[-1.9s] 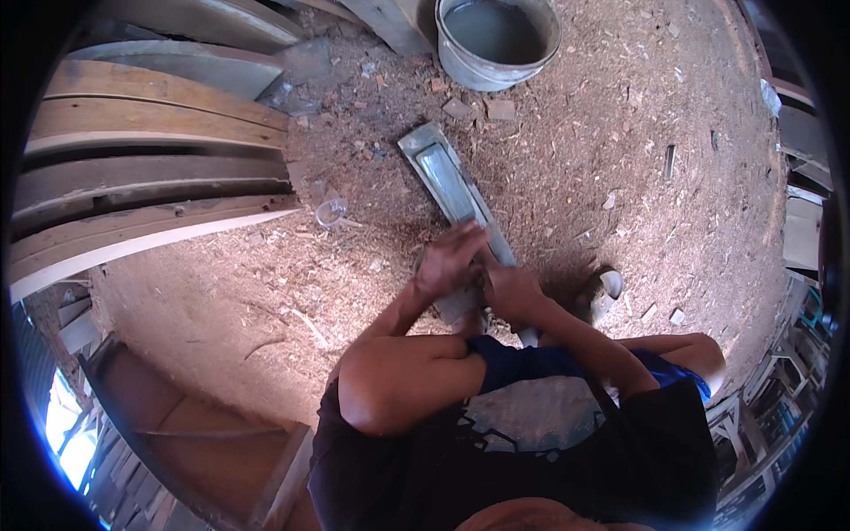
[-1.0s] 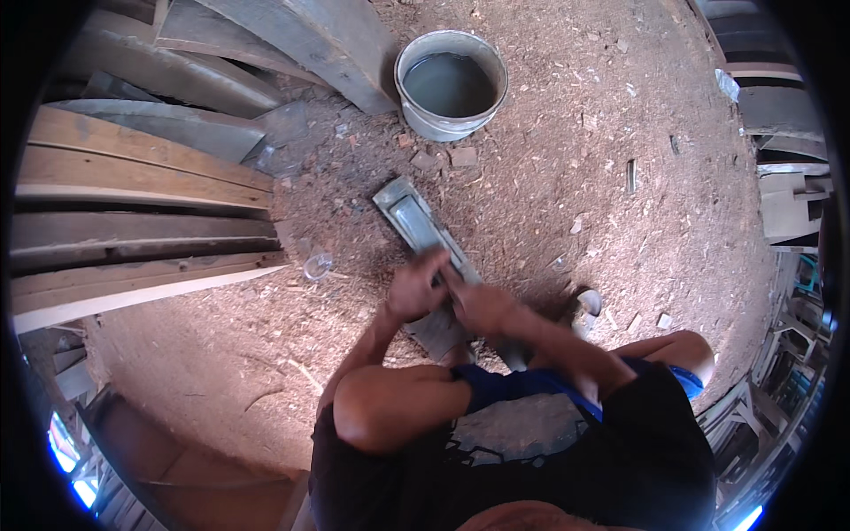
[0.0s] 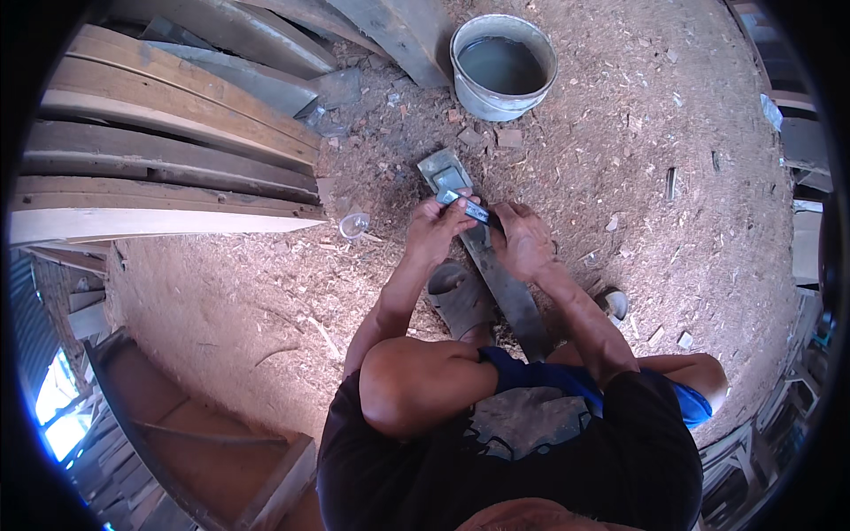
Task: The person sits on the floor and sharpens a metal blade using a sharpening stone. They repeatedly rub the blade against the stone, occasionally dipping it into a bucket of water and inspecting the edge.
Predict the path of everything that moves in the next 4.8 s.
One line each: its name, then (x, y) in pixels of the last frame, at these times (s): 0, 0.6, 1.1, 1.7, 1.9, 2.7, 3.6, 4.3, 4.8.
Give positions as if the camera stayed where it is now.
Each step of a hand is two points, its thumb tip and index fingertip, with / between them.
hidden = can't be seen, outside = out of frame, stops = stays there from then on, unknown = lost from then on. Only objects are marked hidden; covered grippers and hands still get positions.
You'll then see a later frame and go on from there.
metal chisel with wooden handle: (486, 218) (487, 226) (475, 218) (482, 246) (484, 252) (476, 232) (466, 245) (471, 239) (472, 234)
left hand: (463, 200)/(469, 194) (435, 196)/(438, 190) (467, 229)/(469, 183) (474, 249)/(475, 216) (473, 255)/(476, 222) (435, 204)/(441, 206) (446, 215)/(441, 187) (452, 213)/(445, 186) (452, 213)/(449, 184)
right hand: (496, 227)/(491, 202) (498, 243)/(488, 206) (482, 216)/(473, 191) (492, 253)/(483, 229) (492, 259)/(485, 238) (485, 244)/(482, 225) (465, 249)/(454, 249) (468, 249)/(466, 253) (471, 248)/(469, 251)

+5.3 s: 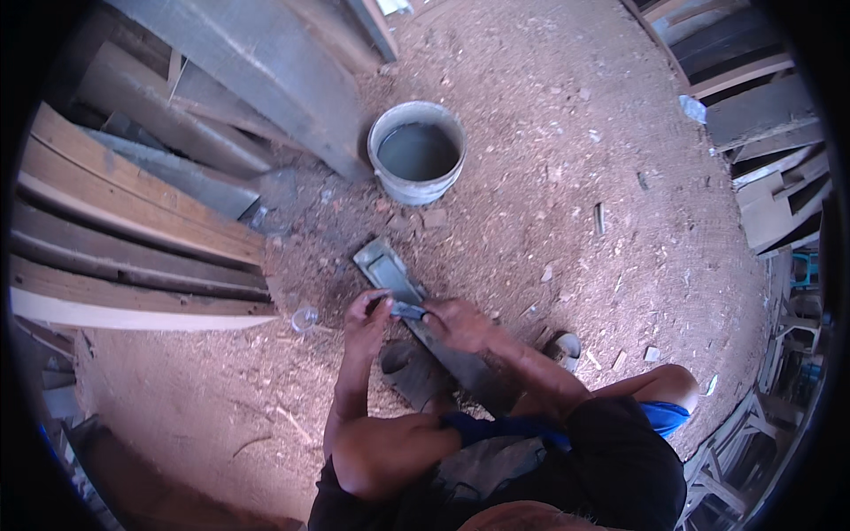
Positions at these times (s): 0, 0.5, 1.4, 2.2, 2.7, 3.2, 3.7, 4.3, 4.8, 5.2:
metal chisel with wooden handle: (420, 313) (432, 334) (436, 334) (540, 271) (500, 278) (506, 266) (519, 263) (518, 276) stops
left hand: (387, 299)/(388, 289) (379, 337)/(422, 324) (391, 332)/(426, 325) (428, 158)/(418, 156) (511, 222)/(508, 175) (451, 137)/(443, 127) (523, 211)/(513, 214) (517, 233)/(535, 191) (513, 232)/(531, 196) (510, 235)/(529, 198)
right hand: (427, 319)/(424, 307) (442, 332)/(436, 333) (445, 331)/(438, 334) (536, 270)/(528, 270) (490, 277)/(492, 268) (506, 276)/(501, 267) (514, 268)/(508, 252) (515, 283)/(498, 259) stops

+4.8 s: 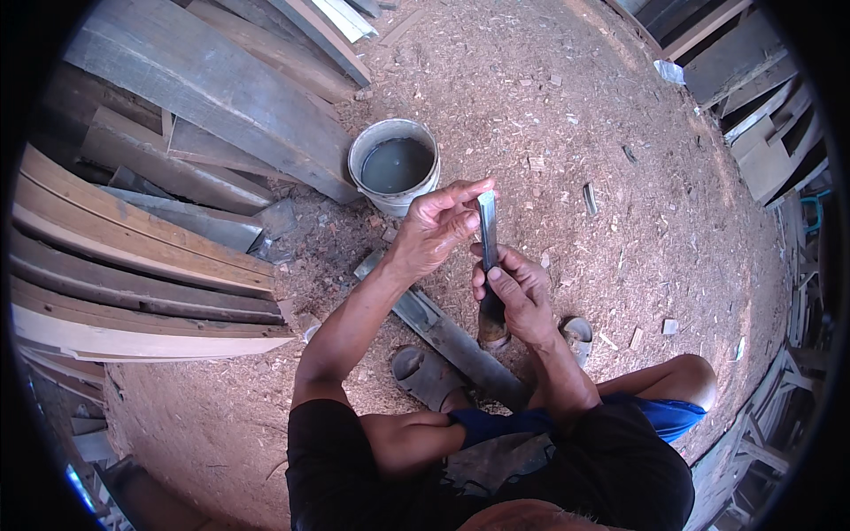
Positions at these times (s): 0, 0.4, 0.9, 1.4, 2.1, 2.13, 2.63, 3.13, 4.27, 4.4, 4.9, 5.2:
metal chisel with wooden handle: (490, 262) (489, 261) (497, 247) (493, 269) (462, 262) (462, 263) (463, 252) (457, 259) (440, 340) (402, 285) (406, 288) (429, 333)
left hand: (477, 220)/(489, 183) (475, 223)/(488, 186) (482, 220)/(485, 197) (468, 225)/(481, 193) (428, 240)/(423, 225) (432, 243)/(429, 228) (444, 240)/(453, 226) (440, 251)/(448, 231) (423, 329)/(421, 304) (397, 292)/(397, 263) (397, 289)/(397, 263) (419, 323)/(421, 302)
right hand: (489, 270)/(472, 249) (489, 271)/(472, 251) (496, 259)/(489, 241) (500, 267)/(473, 258) (463, 273)/(452, 237) (462, 273)/(451, 237) (469, 270)/(460, 234) (461, 275)/(456, 240) (441, 342)/(439, 331) (422, 315)/(423, 308) (418, 309)/(418, 302) (437, 342)/(437, 334)

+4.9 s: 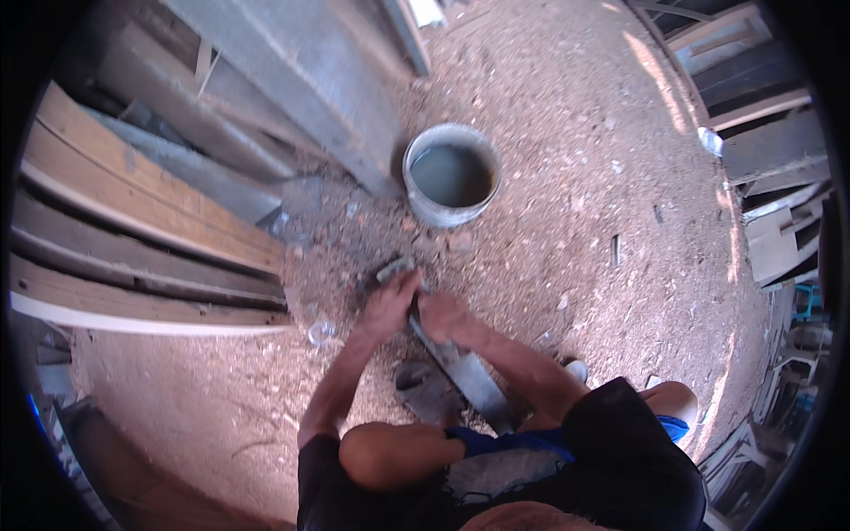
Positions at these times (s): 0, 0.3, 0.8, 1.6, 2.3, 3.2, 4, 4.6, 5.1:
metal chisel with wooden handle: (417, 303) (432, 351) (430, 346) (427, 338) (429, 343) (446, 377) (407, 302) (429, 331) (433, 339)
left hand: (408, 303)/(414, 276) (423, 340)/(431, 319) (421, 337)/(431, 314) (422, 340)/(422, 309) (420, 337)/(433, 318) (433, 354)/(440, 334) (408, 308)/(414, 269) (424, 333)/(426, 296) (431, 337)/(433, 303)
right hand: (426, 326)/(426, 318) (438, 361)/(439, 353) (436, 361)/(437, 351) (435, 350)/(432, 341) (438, 356)/(437, 345) (449, 372)/(446, 363) (427, 321)/(419, 296) (438, 348)/(431, 321) (437, 354)/(438, 343)

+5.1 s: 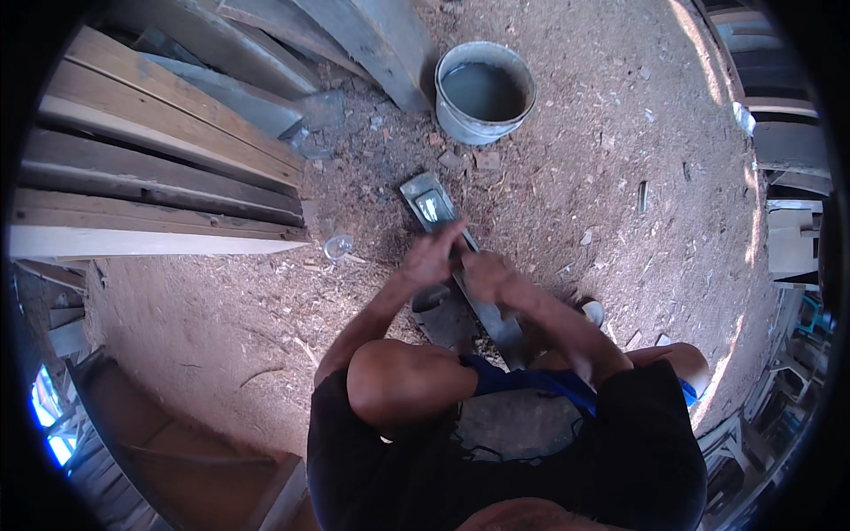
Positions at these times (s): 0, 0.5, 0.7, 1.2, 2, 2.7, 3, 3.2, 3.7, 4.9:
metal chisel with wooden handle: (458, 258) (460, 260) (455, 263) (452, 265) (459, 278) (447, 253) (465, 274) (447, 246) stops
left hand: (456, 255)/(462, 219) (454, 251)/(461, 221) (451, 254)/(460, 226) (449, 251)/(463, 225) (454, 260)/(460, 237) (442, 250)/(444, 218) (452, 268)/(453, 236) (447, 244)/(453, 214) (441, 241)/(452, 208) (440, 241)/(448, 215)
right hand: (461, 273)/(463, 262) (465, 268)/(465, 262) (466, 276)/(463, 257) (465, 279)/(465, 274) (465, 281)/(462, 265) (453, 267)/(447, 233) (459, 281)/(454, 265) (455, 264)/(451, 248) stops

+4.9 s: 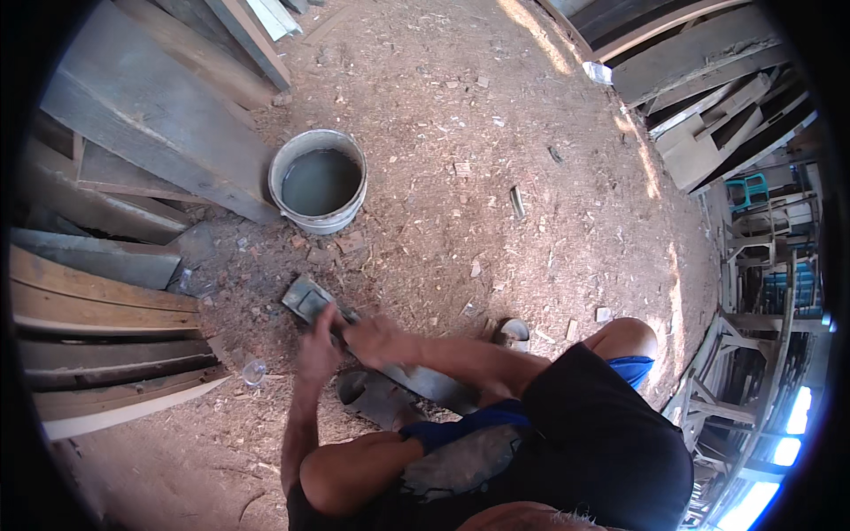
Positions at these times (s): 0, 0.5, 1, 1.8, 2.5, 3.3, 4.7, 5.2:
metal chisel with wooden handle: (341, 333) (339, 329) (337, 329) (325, 312) (352, 331) (326, 318) (353, 351) (348, 341)
left hand: (338, 334)/(334, 308) (341, 329)/(331, 302) (341, 332)/(331, 302) (328, 313)/(319, 286) (352, 331)/(344, 304) (328, 313)/(319, 287) (353, 340)/(350, 312) (347, 338)/(343, 313)
right hand: (359, 347)/(353, 333) (358, 341)/(338, 311) (360, 349)/(344, 323) (340, 327)/(330, 319) (361, 341)/(350, 321) (343, 333)/(336, 317) (366, 360)/(363, 346) (366, 356)/(360, 345)

